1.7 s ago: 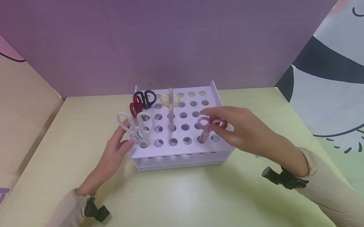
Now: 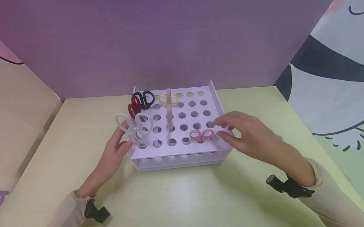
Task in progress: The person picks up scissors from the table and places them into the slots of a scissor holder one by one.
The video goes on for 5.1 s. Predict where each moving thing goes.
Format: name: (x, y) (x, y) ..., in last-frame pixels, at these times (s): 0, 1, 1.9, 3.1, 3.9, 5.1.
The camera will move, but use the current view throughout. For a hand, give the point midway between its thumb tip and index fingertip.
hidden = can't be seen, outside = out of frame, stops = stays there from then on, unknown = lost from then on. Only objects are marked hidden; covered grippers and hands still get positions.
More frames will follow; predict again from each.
light blue scissors: (267, 142) (267, 142) (267, 142) (268, 140) (270, 140) (269, 127)
right hand: (224, 131) (250, 128) (271, 132) (275, 135) (277, 139) (278, 131)

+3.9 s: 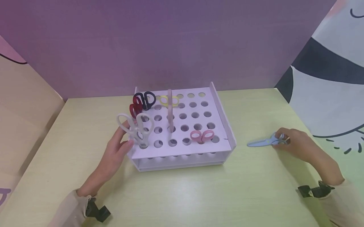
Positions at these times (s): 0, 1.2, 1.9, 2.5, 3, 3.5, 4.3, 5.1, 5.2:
light blue scissors: (270, 141) (269, 129) (267, 127) (268, 120) (270, 118) (270, 112) (247, 96) (218, 87) (218, 87)
right hand: (278, 141) (278, 132) (277, 130) (280, 126) (281, 122) (282, 113) (260, 96) (229, 85) (228, 84)

